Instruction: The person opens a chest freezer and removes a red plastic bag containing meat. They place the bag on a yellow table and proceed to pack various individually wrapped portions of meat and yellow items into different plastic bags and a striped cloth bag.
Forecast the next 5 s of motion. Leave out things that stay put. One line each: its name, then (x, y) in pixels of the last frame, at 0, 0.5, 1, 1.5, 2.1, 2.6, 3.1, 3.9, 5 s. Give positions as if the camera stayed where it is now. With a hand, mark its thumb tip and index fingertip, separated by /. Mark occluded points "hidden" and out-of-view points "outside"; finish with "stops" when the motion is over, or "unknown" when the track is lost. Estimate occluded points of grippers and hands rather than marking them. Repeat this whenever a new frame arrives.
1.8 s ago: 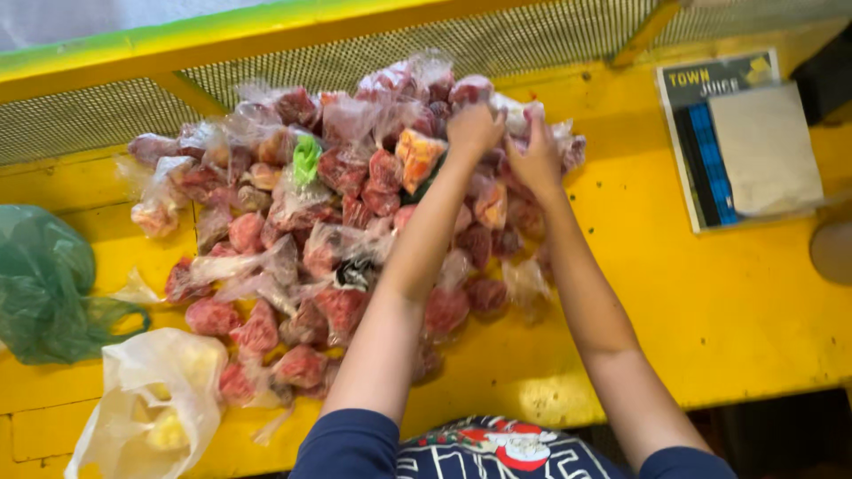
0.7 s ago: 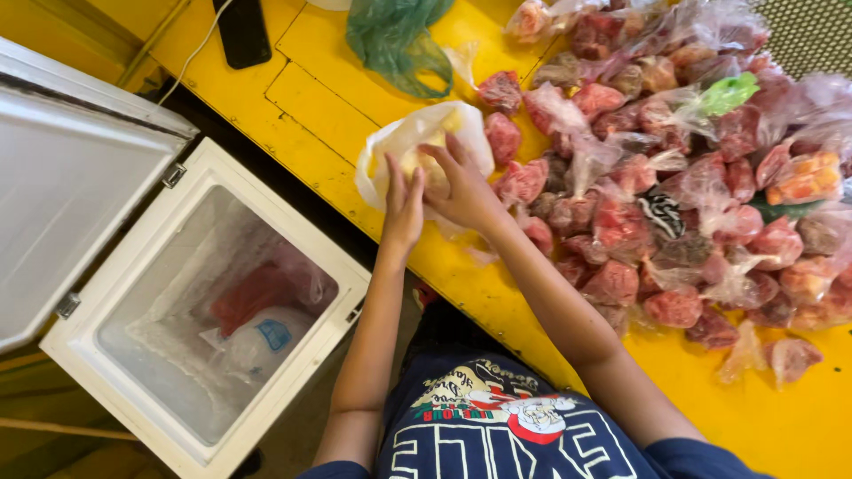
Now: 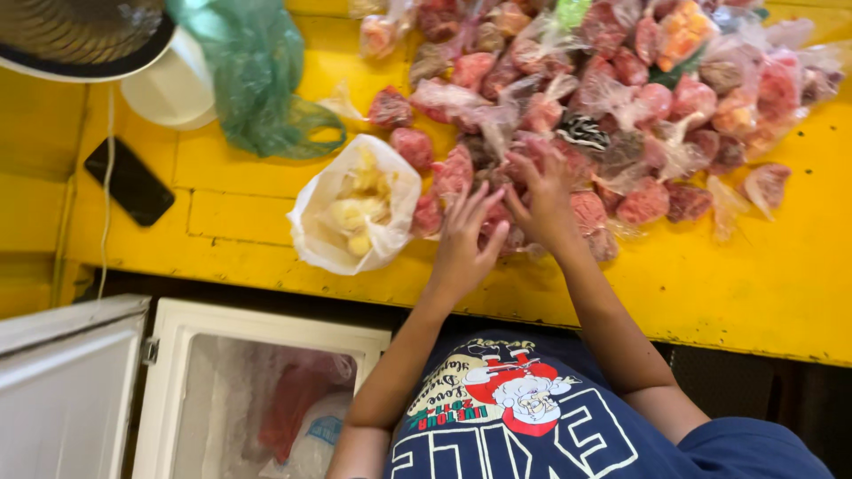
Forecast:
lime green plastic bag: (572, 12) (572, 12) (572, 12) outside (498, 17) (485, 37) stops
left hand: (507, 227)/(501, 189) (533, 136)/(520, 105) (585, 58)/(565, 23) (598, 48)/(604, 3) (537, 48)/outside (602, 75)/(576, 48) (684, 162)/(711, 109) (559, 147)/(554, 91) (356, 311)/(294, 313)
right hand: (504, 187)/(508, 154) (618, 139)/(656, 83) (592, 51)/outside (629, 31)/outside (702, 18)/(720, 0) outside/(757, 1) (759, 131)/(807, 122) (567, 220)/(564, 181) (482, 221)/(484, 195)

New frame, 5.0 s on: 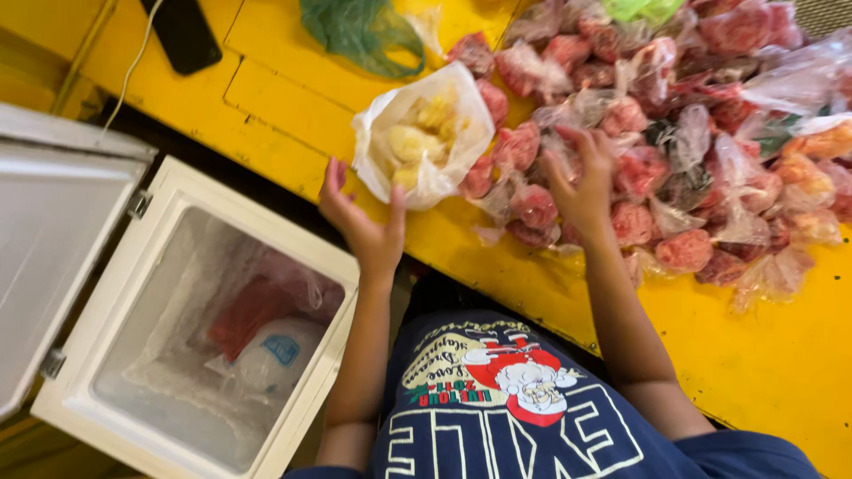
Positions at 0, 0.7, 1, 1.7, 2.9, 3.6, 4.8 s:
white plastic bag: (423, 137) (378, 195) (228, 336) (296, 385) (268, 375) hidden hidden
black and white striped bag: (666, 140) (666, 140) (666, 140) (666, 140) (666, 140) (666, 140) (644, 218)
left hand: (398, 187)/(339, 162) (283, 250)/(290, 233) (132, 376)/(144, 355) (269, 401)/(277, 403) (271, 388)/(277, 380) (390, 332)/(387, 304) (631, 333)/(646, 308)
right hand: (546, 158)/(559, 133) (460, 156)/(449, 147) (232, 313)/(218, 285) (287, 374)/(301, 370) (280, 385)/(282, 376) (415, 320)/(420, 294) (726, 279)/(729, 280)

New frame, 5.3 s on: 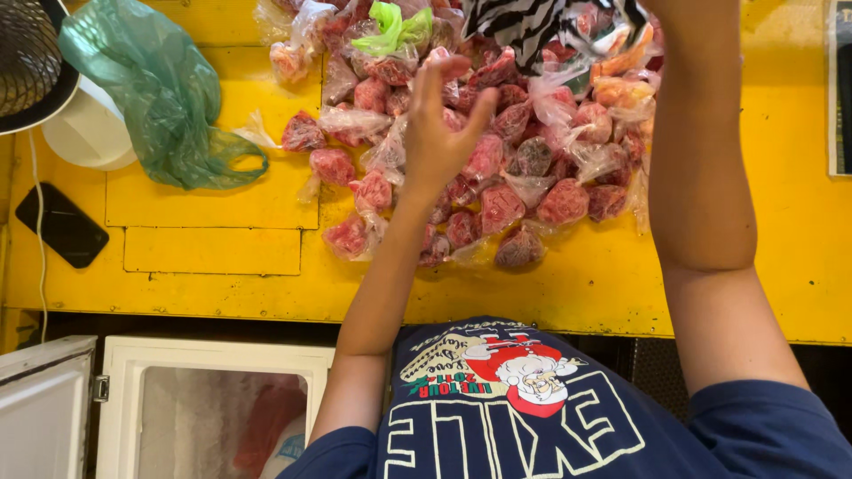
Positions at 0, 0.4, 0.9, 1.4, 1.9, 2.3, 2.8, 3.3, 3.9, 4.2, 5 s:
black and white striped bag: (473, 58) (454, 40) (428, 119) (438, 156) (455, 173) (475, 162) (499, 162) (510, 162) (513, 180) (513, 180) (640, 256)
wrapped orange portion: (620, 92) (620, 92) (620, 92) (620, 92) (620, 92) (620, 92) (620, 92) (600, 88) (635, 101) (519, 172) (596, 274)
left hand: (495, 103)/(463, 62) (439, 72)/(403, 43) (444, 167)/(408, 132) (384, 190)/(385, 173) (388, 249)/(384, 240) (400, 181)/(380, 173) (441, 155)/(434, 113) (509, 104)/(505, 69) (652, 91)/(647, 56) (561, 153)/(548, 116) (597, 297)/(577, 280)

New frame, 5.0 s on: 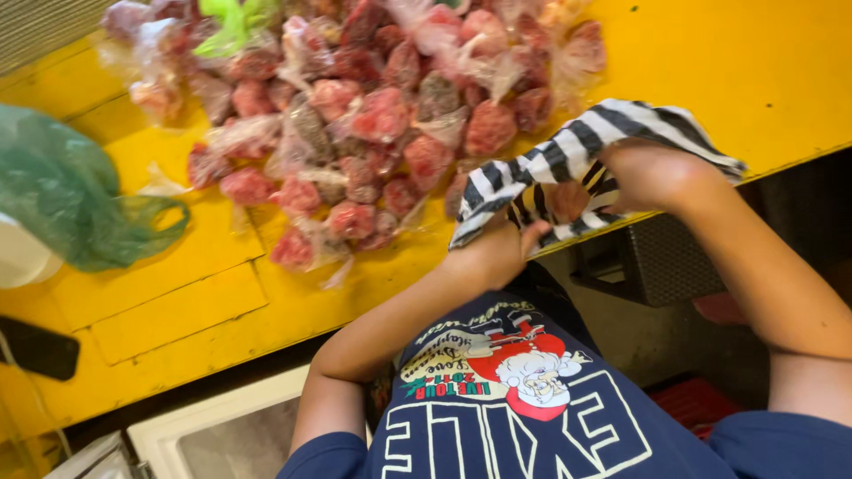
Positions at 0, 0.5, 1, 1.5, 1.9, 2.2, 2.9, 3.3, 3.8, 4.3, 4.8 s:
black and white striped bag: (572, 166) (577, 159) (604, 163) (579, 174) stops
wrapped orange portion: (559, 13) (559, 13) (559, 13) (559, 13) outside (629, 132) (616, 123) (616, 123) hidden hidden hidden
wrapped bright orange portion: outside outside outside outside outside outside outside outside (566, 170) (573, 161) (543, 152)
left hand: (541, 229)/(522, 217) (589, 209)/(559, 162) (620, 208)/(620, 130) outside outside (654, 145)/(623, 100) (603, 99)/(580, 70) outside (603, 153)/(581, 134) (602, 166)/(579, 141) (554, 167)/(526, 140)
right hand: (601, 212)/(608, 172) (638, 188)/(619, 149) (665, 176)/(649, 87) outside outside (686, 102)/(666, 63) (614, 71)/(590, 62) outside (617, 126)/(597, 102) (611, 149)/(595, 124) (575, 129)/(552, 112)

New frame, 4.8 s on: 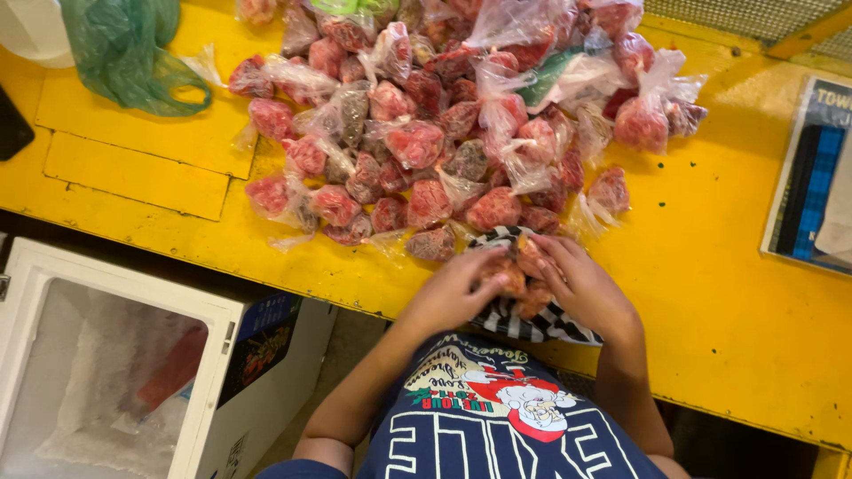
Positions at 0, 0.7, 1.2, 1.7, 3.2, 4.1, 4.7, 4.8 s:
black and white striped bag: (530, 293) (530, 293) (530, 293) (530, 293) (530, 293) (530, 293) (542, 268) (543, 272)
wrapped orange portion: hidden outside outside (526, 162) hidden hidden hidden hidden
wrapped pale orange portion: hidden hidden hidden hidden hidden (462, 33) (566, 242) (571, 250)
left hand: (502, 279)/(499, 245) (412, 39)/(390, 24) outside (503, 159)/(518, 125) outside/(438, 2) (450, 67)/(444, 33) (530, 266)/(544, 226) (533, 270)/(550, 229)
right hand: (538, 263)/(532, 239) (447, 20)/(453, 12) outside (546, 153)/(546, 152) outside/(456, 6) (461, 62)/(493, 45) (553, 251)/(578, 221) (562, 257)/(583, 228)

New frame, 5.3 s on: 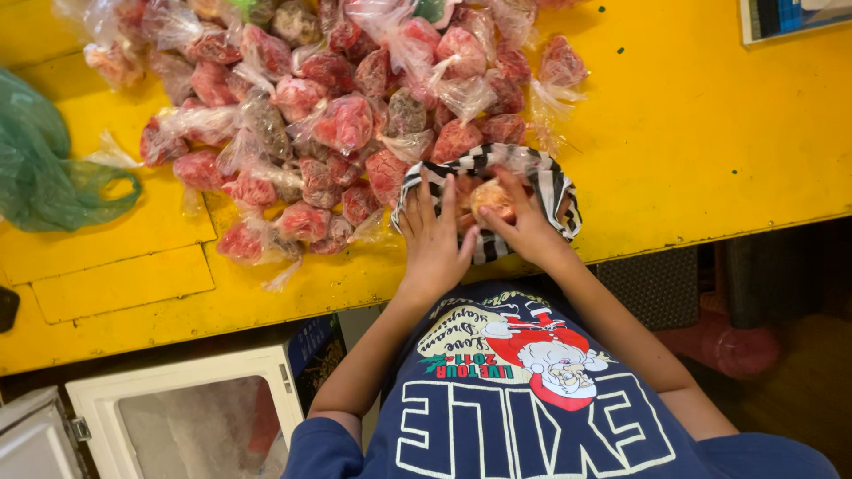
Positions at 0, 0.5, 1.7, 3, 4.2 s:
black and white striped bag: (490, 202) (453, 237) (453, 237) (443, 195) (360, 263)
wrapped pale orange portion: (493, 202) (409, 230) hidden hidden hidden
wrapped pink-orange portion: (113, 63) (113, 63) (113, 63) hidden (111, 87)
left hand: (475, 231)/(447, 177) (319, 214)/(309, 190) (166, 52)/(144, 37) (411, 192)/(402, 151) (58, 96)/(50, 81)
right hand: (483, 216)/(493, 170) (398, 206)/(375, 175) (194, 53)/outside (414, 216)/(417, 174) (65, 81)/(48, 55)

